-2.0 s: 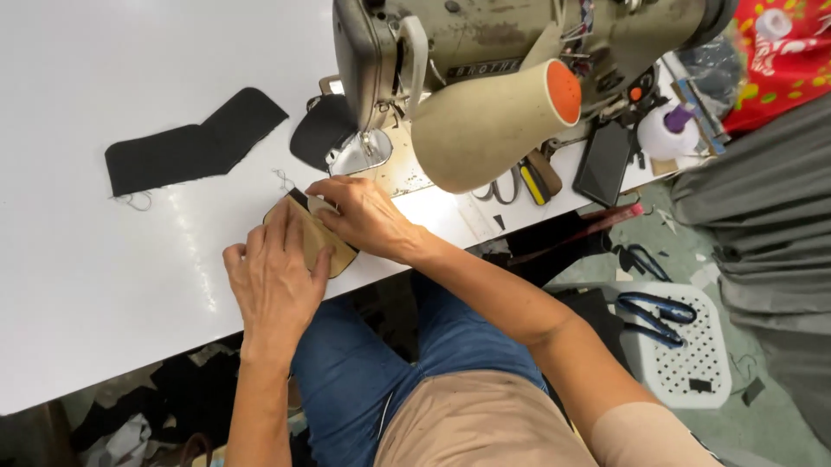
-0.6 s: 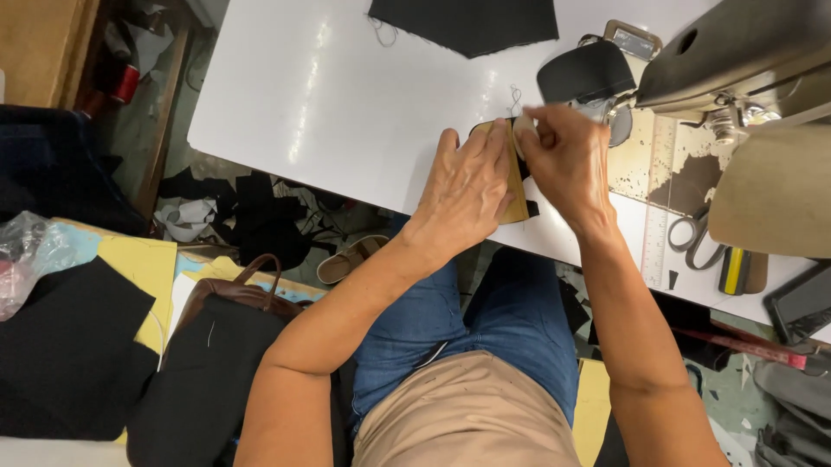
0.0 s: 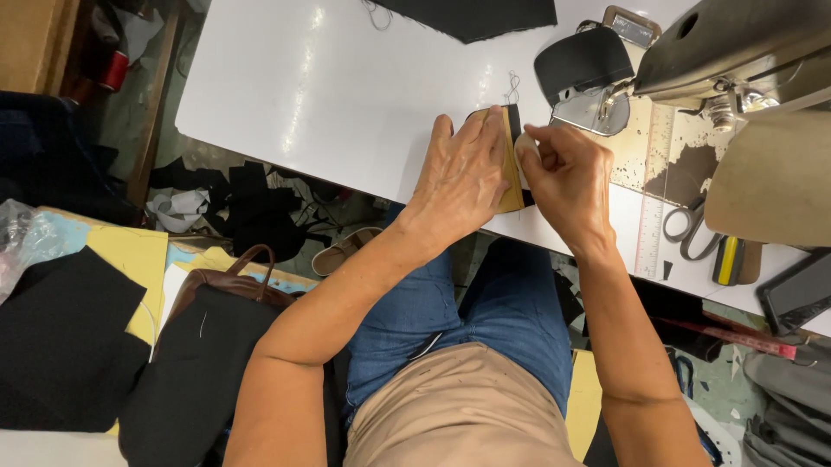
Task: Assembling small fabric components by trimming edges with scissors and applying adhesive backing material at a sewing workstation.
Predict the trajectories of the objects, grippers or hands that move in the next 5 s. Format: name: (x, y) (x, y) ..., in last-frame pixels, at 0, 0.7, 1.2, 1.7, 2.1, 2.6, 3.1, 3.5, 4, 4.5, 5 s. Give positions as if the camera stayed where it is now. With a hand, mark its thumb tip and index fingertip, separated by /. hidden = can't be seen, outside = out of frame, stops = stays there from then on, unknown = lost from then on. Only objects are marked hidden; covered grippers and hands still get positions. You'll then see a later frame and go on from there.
tan cardboard template: (499, 160) (499, 160) (499, 160) (499, 160) (499, 160) (499, 160) (499, 160) (497, 158) (503, 112) (506, 108) (529, 145)
white tailor's chalk: (526, 150) (528, 115) (534, 192) (535, 198) (531, 193) (532, 192) (543, 231) hidden hidden hidden hidden
black fabric pocket flap: (518, 149) (518, 149) (518, 149) (518, 149) (518, 149) (518, 149) (518, 149) (521, 151) (538, 110) (522, 166) (522, 166)
black fabric pocket flap: (506, 16) (506, 16) (506, 16) (506, 16) (506, 16) (506, 16) (506, 16) (506, 16) (506, 16) (434, 33) (439, 42)
black fabric pocket flap with loose thread: (415, 8) hidden hidden hidden hidden hidden hidden hidden hidden (398, 136) (432, 146)
left hand: (508, 181)/(504, 120) (507, 178)/(488, 146) (515, 195)/(498, 116) (514, 197)/(493, 123) (515, 196)/(493, 124) (517, 197)/(492, 128) (514, 203)/(496, 129) (512, 194)/(502, 126) unknown
right hand: (527, 152)/(527, 136) (529, 107)/(529, 92) (534, 190)/(538, 176) (536, 194)/(540, 180) (532, 188)/(534, 176) (530, 188)/(531, 178) (552, 218)/(543, 212) (514, 215)/(525, 214) (503, 166)/(507, 158) (504, 167)/(515, 146) (549, 196)/(550, 192)

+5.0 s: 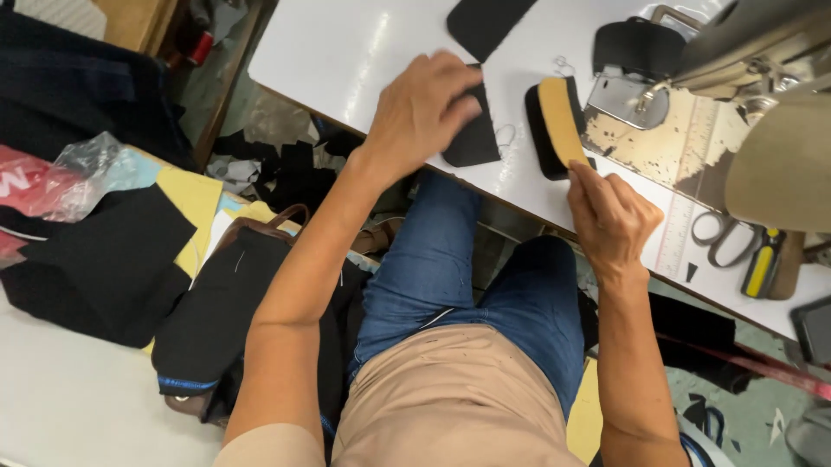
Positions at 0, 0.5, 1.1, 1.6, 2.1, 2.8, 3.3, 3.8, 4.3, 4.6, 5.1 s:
tan cardboard template: (561, 123) (590, 137) (554, 135) (629, 125) (629, 133) (605, 138) (604, 135) (605, 131) (531, 150) (590, 130) (574, 114)
white tailor's chalk: hidden hidden hidden (661, 208) (652, 210) (646, 216) (637, 213) hidden hidden hidden (642, 167)
black fabric pocket flap: (488, 21) (488, 55) (483, 51) (489, 48) (587, 178) (480, 141) (481, 135) (510, 141) (498, 126) stops
black fabric pocket flap with loose thread: (470, 123) (451, 130) (439, 113) (472, 108) (553, 42) (447, 44) (494, 31) (517, 25) (531, 5) stops
left hand: (469, 111)/(476, 84) (445, 161)/(458, 150) (423, 126)/(432, 119) (461, 115)/(473, 104) outside/(458, 9) (499, 186)/(502, 127) (478, 193)/(491, 179) (508, 141)/(515, 114) (487, 62)/(483, 42) (488, 95)/(485, 47) (479, 94)/(475, 51)
right hand: (574, 170)/(575, 166) (627, 171)/(629, 169) (569, 177)/(571, 176) (675, 167)/(669, 174) (670, 171)/(661, 173) (657, 172)/(652, 174) (655, 172)/(652, 171) (637, 179)/(637, 179) (547, 197)/(541, 190) (618, 168)/(605, 166) (668, 151)/(669, 146)

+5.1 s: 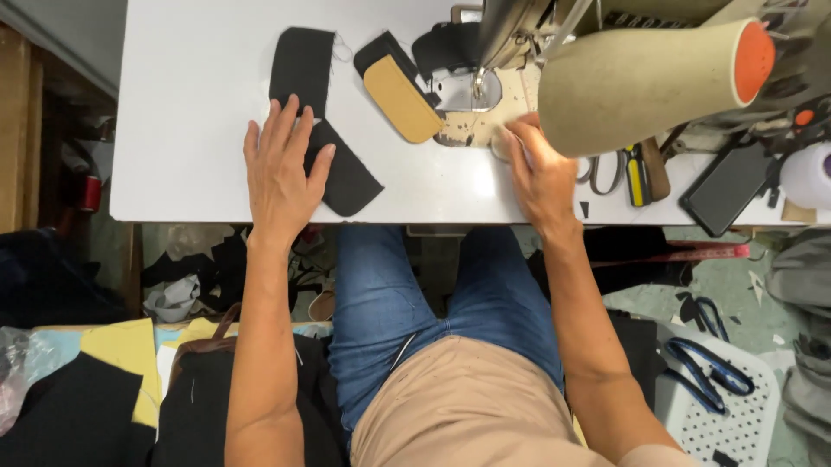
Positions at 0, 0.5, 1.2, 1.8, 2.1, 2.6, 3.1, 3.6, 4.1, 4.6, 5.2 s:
tan cardboard template: (401, 100) (401, 100) (401, 100) (401, 100) (401, 100) (401, 100) (401, 100) (401, 100) (401, 100) (434, 166) (332, 192)
metal scissors: (597, 169) (601, 169) (572, 220) (416, 164) (415, 153) (410, 147) (472, 160) (634, 202) (613, 189) (591, 185) (591, 185)
black fabric pocket flap: (343, 171) (319, 187) (301, 208) (298, 205) (299, 204) (299, 203) (306, 175) (326, 167) (350, 170) (319, 181) (319, 181)
black fabric pocket flap with loose thread: (301, 71) (323, 79) (295, 116) (287, 111) (289, 115) (290, 114) (269, 77) (258, 109) stops
left hand: (332, 146)/(311, 112) (331, 168)/(320, 122) (313, 168)/(302, 108) (310, 172)/(289, 100) (310, 173)/(288, 100) (312, 175)/(288, 102) (319, 143)/(264, 89) (383, 174)/(331, 120) (393, 177)/(344, 135) (303, 188)/(266, 150) (314, 152)/(306, 127)
right hand: (505, 127)/(504, 123) (596, 181)/(609, 164) (615, 267)/(606, 219) (466, 153)/(437, 150) (463, 155)/(441, 142) (461, 158)/(439, 141) (508, 190)/(497, 147) (630, 212)/(641, 201) (611, 193)/(608, 173) (457, 193)/(472, 156) (365, 210)/(371, 189)

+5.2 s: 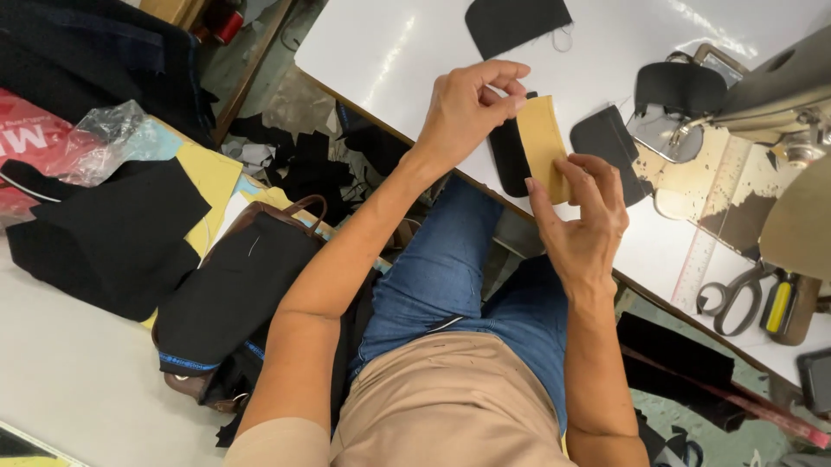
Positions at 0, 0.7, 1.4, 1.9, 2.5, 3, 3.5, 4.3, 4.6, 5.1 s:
tan cardboard template: (544, 147) (517, 144) (513, 142) stops
left hand: (520, 100)/(528, 72) (491, 89)/(504, 78) (482, 100)/(504, 83) (482, 108)/(500, 95) (488, 111)/(501, 93) (489, 109)/(501, 93) (488, 108)/(500, 92) (485, 128)/(499, 89) (486, 126)/(502, 93) (481, 119)/(498, 116)
right hand: (533, 180)/(555, 164) (499, 167)/(524, 152) (493, 165)/(519, 152) (515, 199)/(528, 167) (526, 193)/(535, 171) (528, 190)/(534, 170) (523, 191)/(532, 171) (522, 191)/(531, 173) stops

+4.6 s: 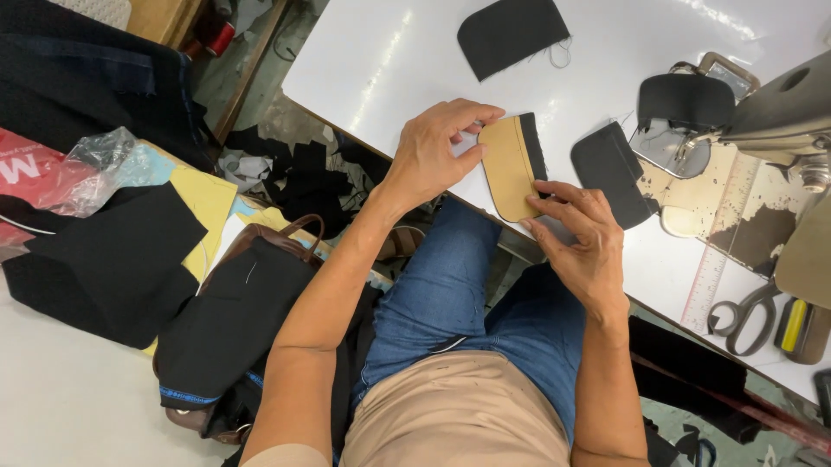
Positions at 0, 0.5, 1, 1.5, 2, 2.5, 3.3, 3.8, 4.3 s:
white tailor's chalk: (680, 222) (680, 222) (680, 222) (680, 222) (680, 222) (689, 207) (619, 204) (543, 160) (544, 180)
left hand: (482, 150)/(498, 116) (477, 142)/(494, 139) (524, 207)/(525, 145) (520, 208)/(527, 145) (524, 210)/(524, 143) (530, 212)/(518, 141) (519, 206)/(513, 135) (525, 208)/(514, 131) (520, 199)/(503, 132)
right hand: (522, 218)/(531, 200) (525, 219)/(527, 202) (546, 226)/(540, 209) (715, 276)/(725, 264) (732, 291)/(742, 288) (681, 217)/(694, 188) (598, 206)/(625, 182) (545, 158)/(547, 139) (547, 174)/(546, 164)

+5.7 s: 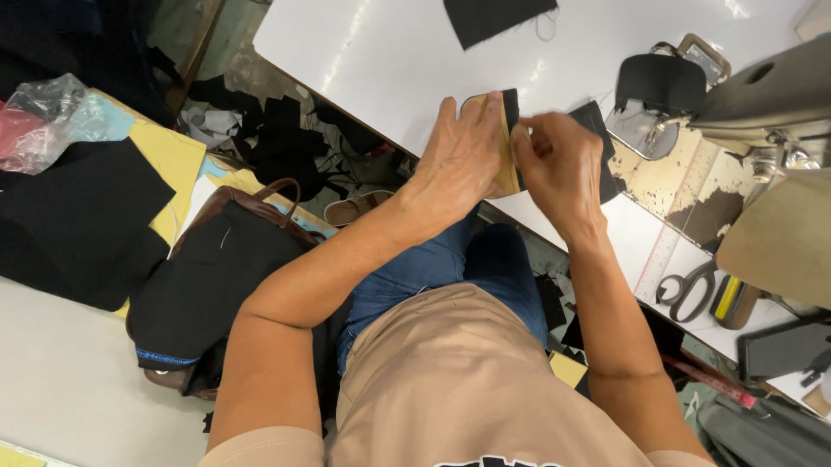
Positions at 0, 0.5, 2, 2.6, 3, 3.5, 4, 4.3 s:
tan cardboard template: (495, 145) (495, 145) (540, 57) (556, 58) (564, 59) (587, 99) (546, 145) (504, 177)
black fabric pocket flap: (513, 127) (513, 127) (588, 53) (546, 66) stops
black fabric pocket flap with loose thread: (496, 17) (496, 17) outside (480, 143) (487, 148) (500, 137) (498, 146) (498, 113)
left hand: (499, 191)/(496, 117) (505, 188)/(487, 134) (481, 30)/outside (443, 184)/(454, 161) (458, 170)/(456, 173) (484, 171)/(470, 172) (506, 207)/(492, 195) (493, 161)/(484, 121)
right hand: (521, 134)/(521, 126) (530, 140)/(529, 147) (536, 108)/(569, 96) (565, 104)/(582, 104) (577, 104)/(586, 107) (603, 138)/(606, 147) (570, 178)/(568, 185) (530, 206)/(534, 212)

